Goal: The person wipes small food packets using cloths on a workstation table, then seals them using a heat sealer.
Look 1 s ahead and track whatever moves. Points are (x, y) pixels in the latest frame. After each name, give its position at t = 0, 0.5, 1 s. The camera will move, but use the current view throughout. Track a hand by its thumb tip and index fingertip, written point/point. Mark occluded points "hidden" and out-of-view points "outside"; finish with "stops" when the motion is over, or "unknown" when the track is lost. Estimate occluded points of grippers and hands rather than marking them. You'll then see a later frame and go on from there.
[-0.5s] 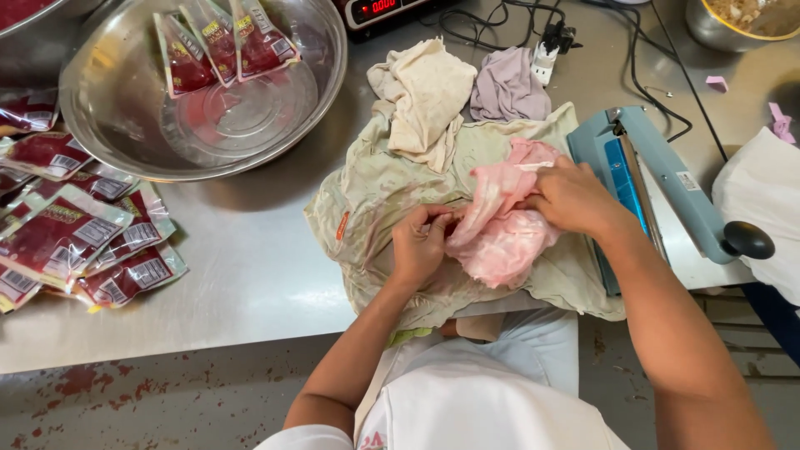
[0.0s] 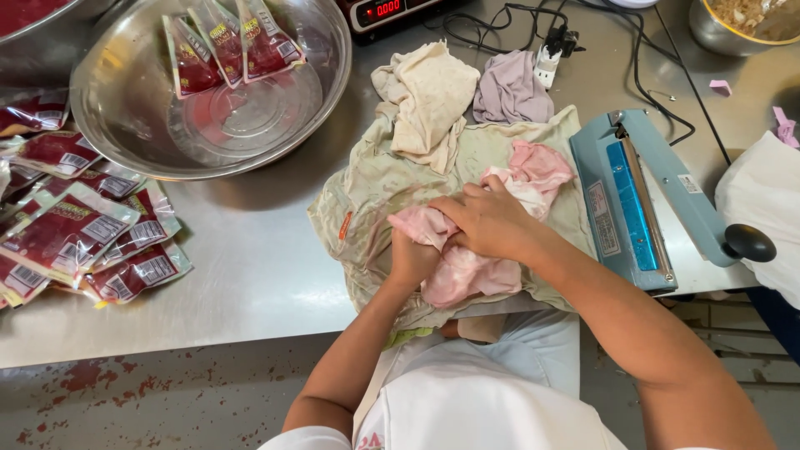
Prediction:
pink cloth: (485, 231) (497, 232) (518, 226)
right hand: (449, 243)/(437, 206) (478, 232)/(484, 223) (531, 221)/(528, 214)

